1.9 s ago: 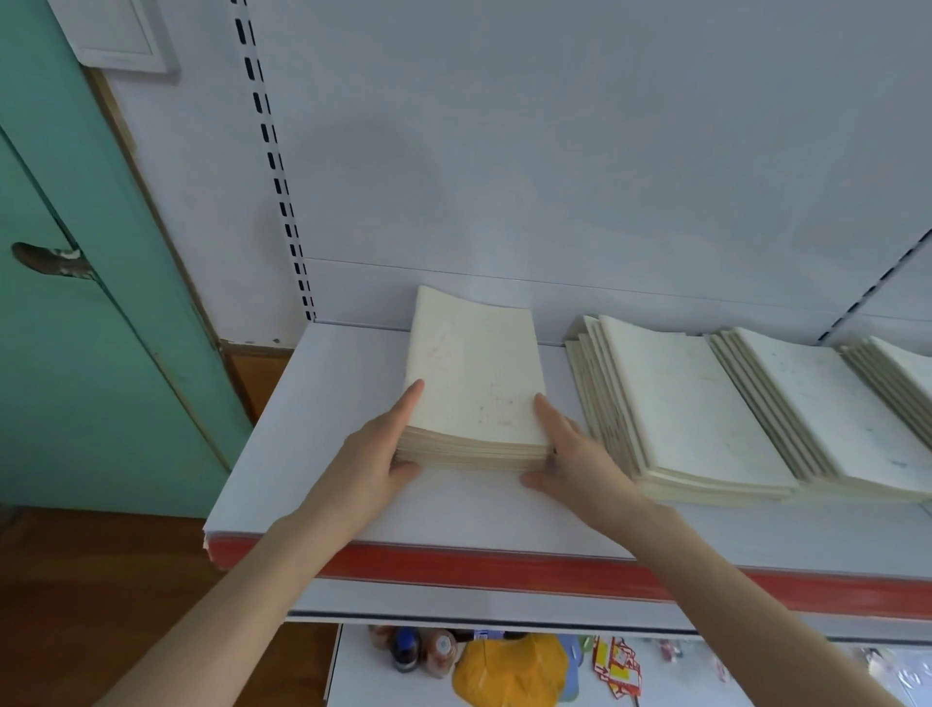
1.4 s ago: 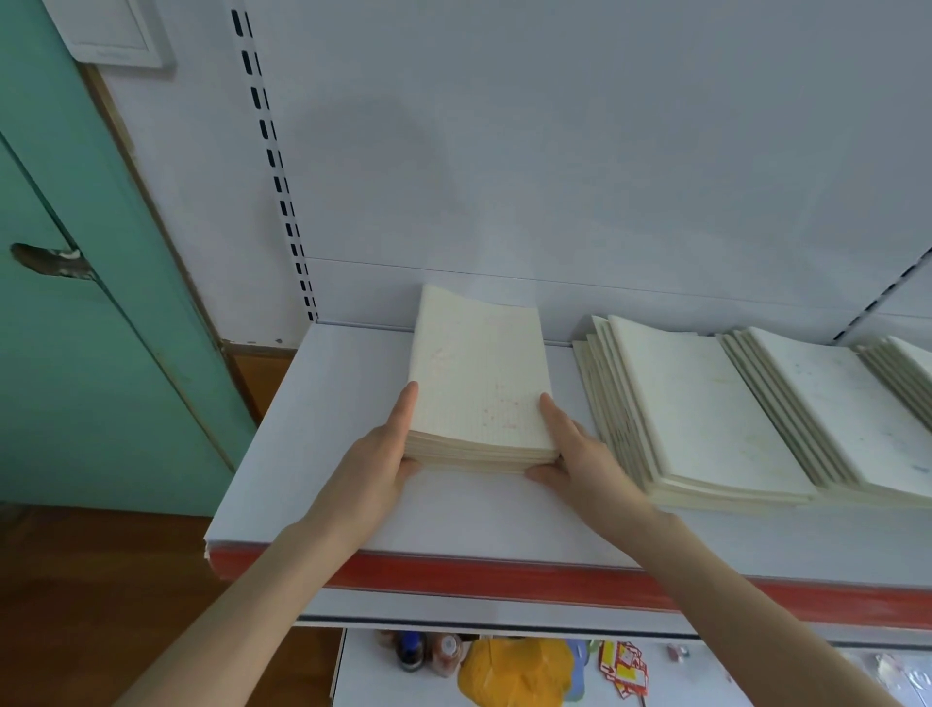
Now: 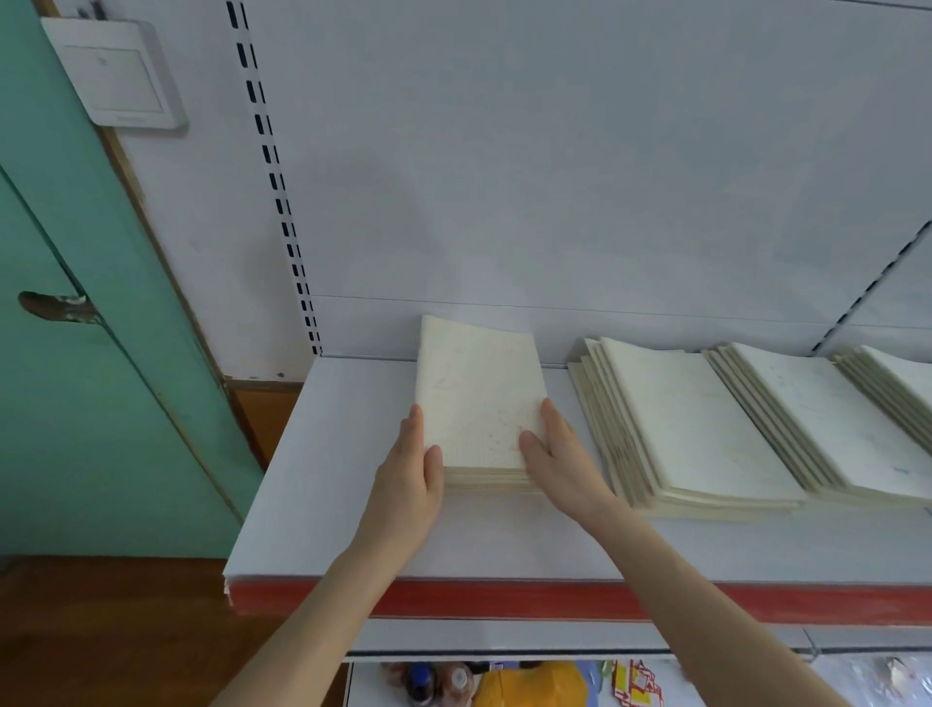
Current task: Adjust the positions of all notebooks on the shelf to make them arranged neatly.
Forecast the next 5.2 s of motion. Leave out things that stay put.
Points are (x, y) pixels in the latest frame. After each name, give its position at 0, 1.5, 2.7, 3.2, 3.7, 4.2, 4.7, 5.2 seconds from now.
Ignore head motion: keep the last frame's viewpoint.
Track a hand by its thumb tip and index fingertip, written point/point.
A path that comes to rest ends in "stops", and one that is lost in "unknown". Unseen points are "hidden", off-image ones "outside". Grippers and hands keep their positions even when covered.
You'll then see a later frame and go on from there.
stack of cream notebooks with faint yellow print: (689, 427) (686, 426) (664, 413) stops
left hand: (438, 445)/(415, 397) (648, 512)/(660, 435) (621, 488)/(627, 420) (658, 483)/(631, 419) (645, 500)/(626, 410) (640, 483)/(626, 407) (657, 477)/(626, 419) (643, 481)/(621, 418)
right hand: (525, 430)/(531, 406) (748, 516)/(726, 441) (711, 497)/(697, 423) (720, 492)/(698, 427) (725, 500)/(712, 418) (726, 492)/(712, 430) (733, 480)/(737, 468) (737, 484)/(725, 448)

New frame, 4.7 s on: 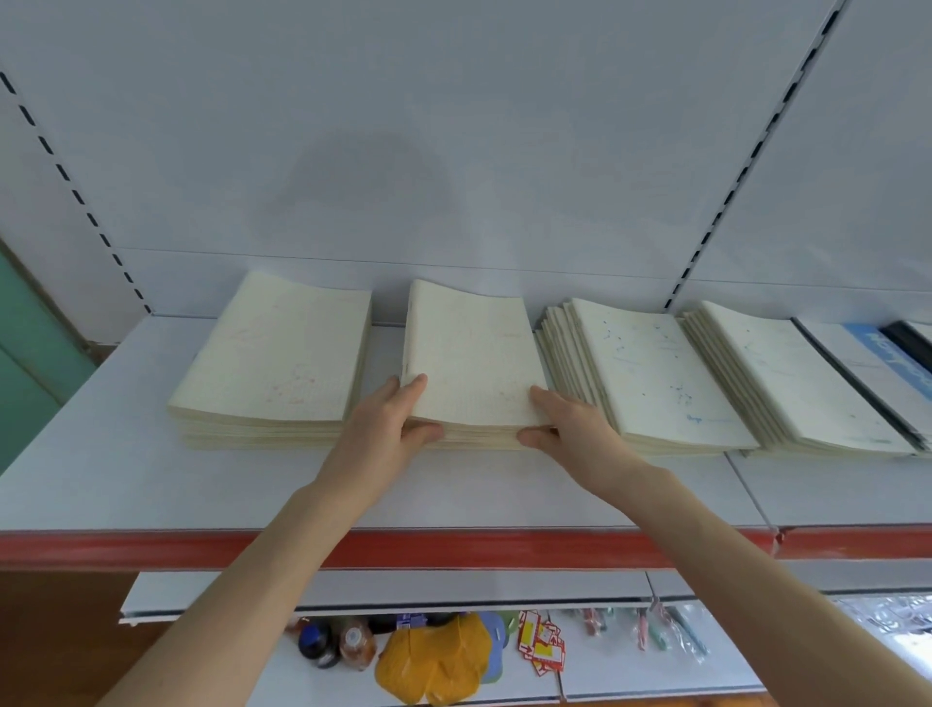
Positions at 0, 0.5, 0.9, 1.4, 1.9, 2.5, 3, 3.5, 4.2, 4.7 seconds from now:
left hand: (441, 429)/(424, 372) (433, 433)/(421, 371) (426, 431)/(417, 365) (423, 431)/(411, 361) (425, 436)/(409, 357) (433, 439)/(407, 356) (417, 426)/(405, 371) (441, 405)/(420, 386) (430, 342)/(433, 335) (434, 343)/(405, 318)
right hand: (521, 431)/(534, 420) (523, 435)/(527, 400) (527, 434)/(522, 381) (528, 431)/(518, 377) (528, 437)/(519, 376) (528, 436)/(517, 376) (527, 423)/(522, 386) (522, 417)/(526, 369) (501, 344)/(523, 328) (507, 341)/(526, 319)

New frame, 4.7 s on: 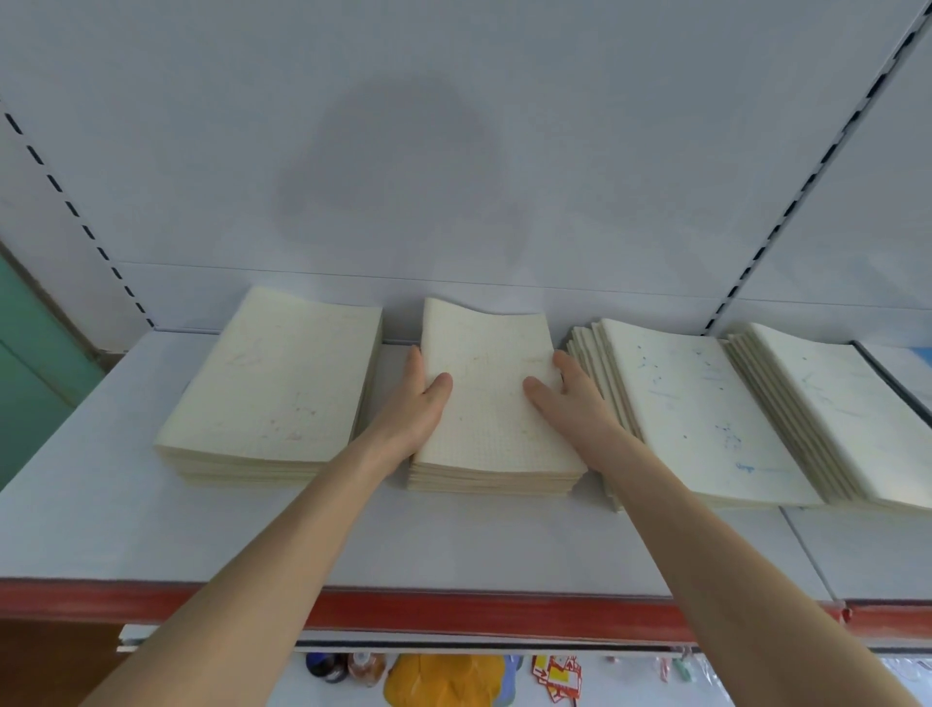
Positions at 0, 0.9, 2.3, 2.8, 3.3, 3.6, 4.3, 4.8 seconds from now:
stack of cream notebooks with blue constellations: (695, 413) (695, 413) (695, 413) (695, 413) (695, 413) (716, 421) (690, 416) (686, 414)
left hand: (447, 370)/(417, 339) (434, 413)/(431, 374) (430, 484)/(403, 393) (431, 484)/(417, 393) (515, 429)/(491, 383) (661, 406)/(618, 369) (652, 396)/(602, 363) (653, 396)/(606, 359)
right hand: (529, 369)/(550, 343) (539, 410)/(540, 392) (540, 488)/(551, 405) (533, 490)/(547, 403) (706, 405)/(714, 365) (727, 391)/(741, 361) (696, 378)/(698, 366) (683, 372)/(698, 354)

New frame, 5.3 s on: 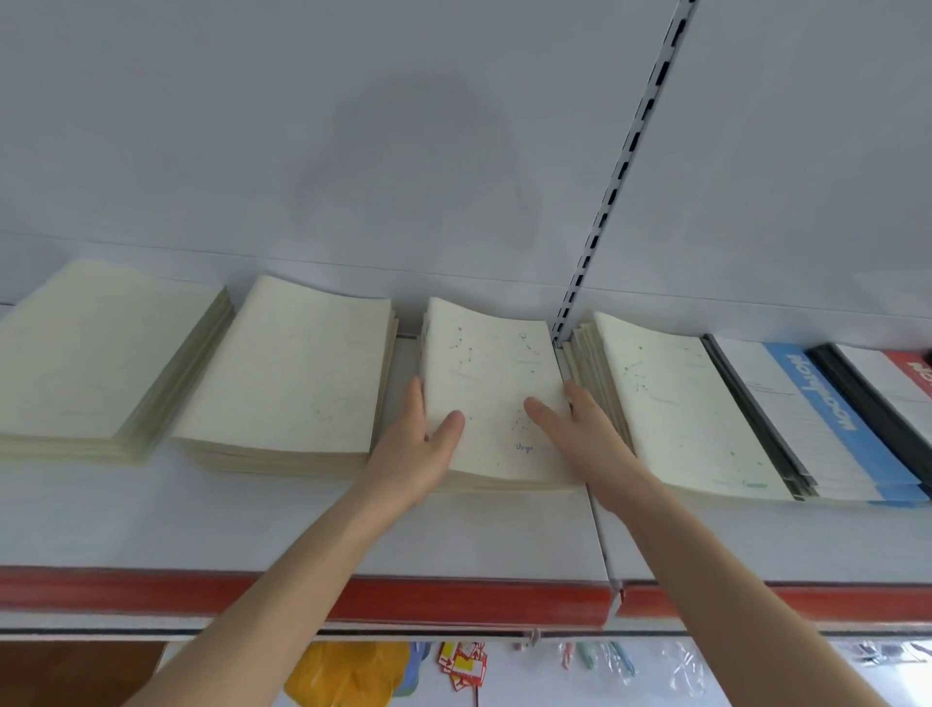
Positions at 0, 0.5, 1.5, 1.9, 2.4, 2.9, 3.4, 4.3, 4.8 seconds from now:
left hand: (460, 402)/(418, 362) (474, 485)/(441, 366) (428, 473)/(439, 390) (429, 473)/(438, 387) (452, 484)/(445, 390) (437, 476)/(441, 386) (428, 473)/(439, 388) (429, 471)/(434, 388) (432, 460)/(432, 396)
right hand: (527, 393)/(551, 377) (511, 481)/(549, 398) (540, 488)/(549, 394) (542, 484)/(544, 397) (538, 487)/(546, 403) (542, 486)/(539, 411) (542, 479)/(543, 404) (537, 478)/(546, 396) (541, 474)/(552, 431)

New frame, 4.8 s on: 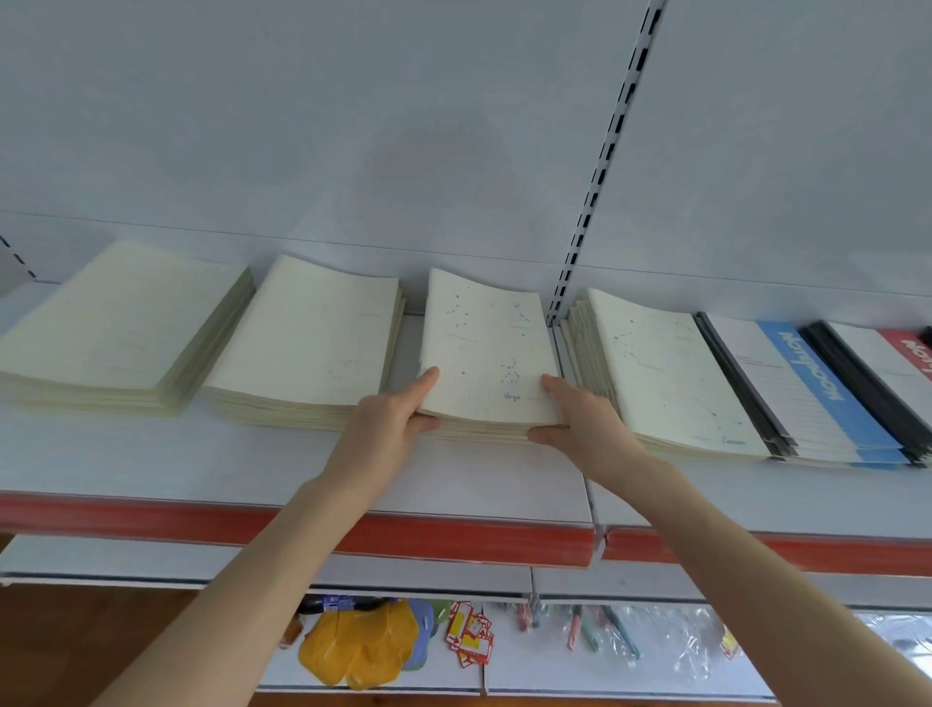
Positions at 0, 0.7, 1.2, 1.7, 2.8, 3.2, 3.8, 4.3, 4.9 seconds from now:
left hand: (433, 415)/(433, 358) (422, 408)/(427, 358) (425, 423)/(427, 356) (412, 418)/(420, 356) (446, 319)/(433, 323) (444, 313)/(433, 301) (445, 323)/(442, 307) (448, 316)/(417, 295) (416, 423)/(437, 353)
right hand: (532, 429)/(544, 393) (528, 421)/(536, 377) (542, 432)/(531, 369) (543, 425)/(532, 372) (524, 326)/(533, 316) (522, 322)/(531, 314) (524, 325)/(532, 312) (519, 324)/(535, 315) (530, 439)/(533, 370)

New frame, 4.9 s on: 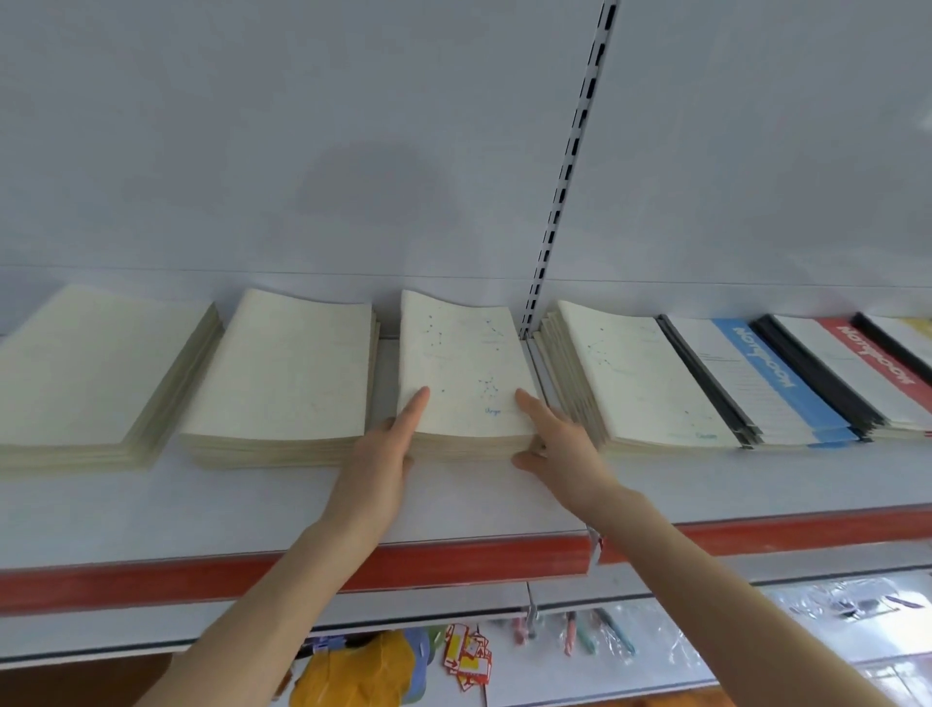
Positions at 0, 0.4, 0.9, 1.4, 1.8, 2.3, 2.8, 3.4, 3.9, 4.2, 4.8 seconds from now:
stack of cream notebooks with green constellations: (636, 376) (636, 376) (636, 376) (640, 382) (624, 384) (622, 384) (615, 382) (616, 384) (644, 373) (638, 370) (633, 368)
left hand: (404, 449)/(420, 377) (400, 443)/(421, 376) (459, 445)/(445, 422) (614, 357)/(589, 338) (616, 359)/(568, 327) (612, 355)/(568, 321) (596, 353)/(559, 315) (590, 345)/(554, 308) (663, 446)/(629, 374) (644, 439)/(618, 369) (614, 442)/(608, 364)
right hand: (518, 453)/(514, 384) (523, 448)/(516, 381) (590, 399)/(584, 390) (684, 352)/(689, 356) (641, 350)/(658, 328) (639, 346)/(648, 332) (640, 338)/(647, 321) (641, 335)/(640, 323) (694, 447)/(667, 388) (686, 434)/(664, 384) (683, 442)/(663, 377)

